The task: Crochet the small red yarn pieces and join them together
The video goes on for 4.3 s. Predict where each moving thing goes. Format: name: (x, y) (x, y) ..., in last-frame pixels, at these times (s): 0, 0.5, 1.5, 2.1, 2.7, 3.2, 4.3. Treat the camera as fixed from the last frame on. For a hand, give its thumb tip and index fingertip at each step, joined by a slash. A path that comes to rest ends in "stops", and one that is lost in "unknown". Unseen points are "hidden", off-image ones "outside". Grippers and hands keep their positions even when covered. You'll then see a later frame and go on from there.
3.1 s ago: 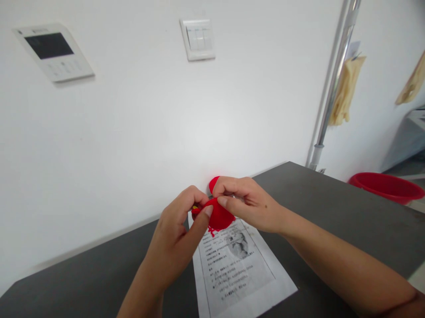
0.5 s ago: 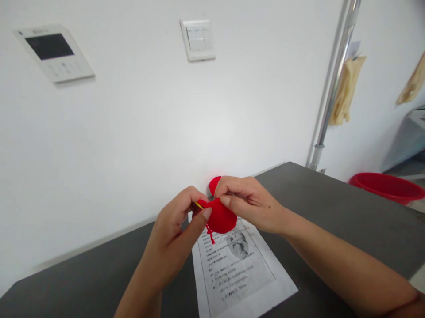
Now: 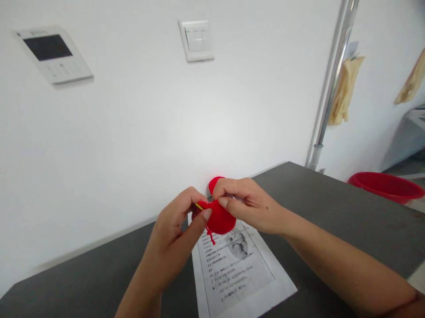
left hand: (207, 207)/(208, 220) (207, 207)/(210, 219) (209, 210)/(209, 222) (209, 211)/(211, 224) (209, 211)/(212, 222) (209, 210)/(212, 220) (210, 206)/(211, 210)

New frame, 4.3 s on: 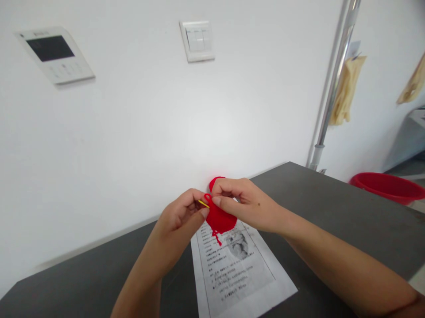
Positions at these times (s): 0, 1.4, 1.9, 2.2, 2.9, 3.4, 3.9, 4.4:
small red crocheted piece with yellow stitch marker: (220, 216) (218, 199) (215, 212) (215, 217) (218, 215) (216, 209) (217, 209) (220, 210)
left hand: (211, 206)/(212, 210) (213, 192)/(216, 195) (214, 200)/(217, 197) (213, 203)/(215, 200) (217, 209)/(219, 205) unknown
right hand: (216, 201)/(224, 209) (207, 190)/(213, 201) (209, 206)/(207, 203) unknown

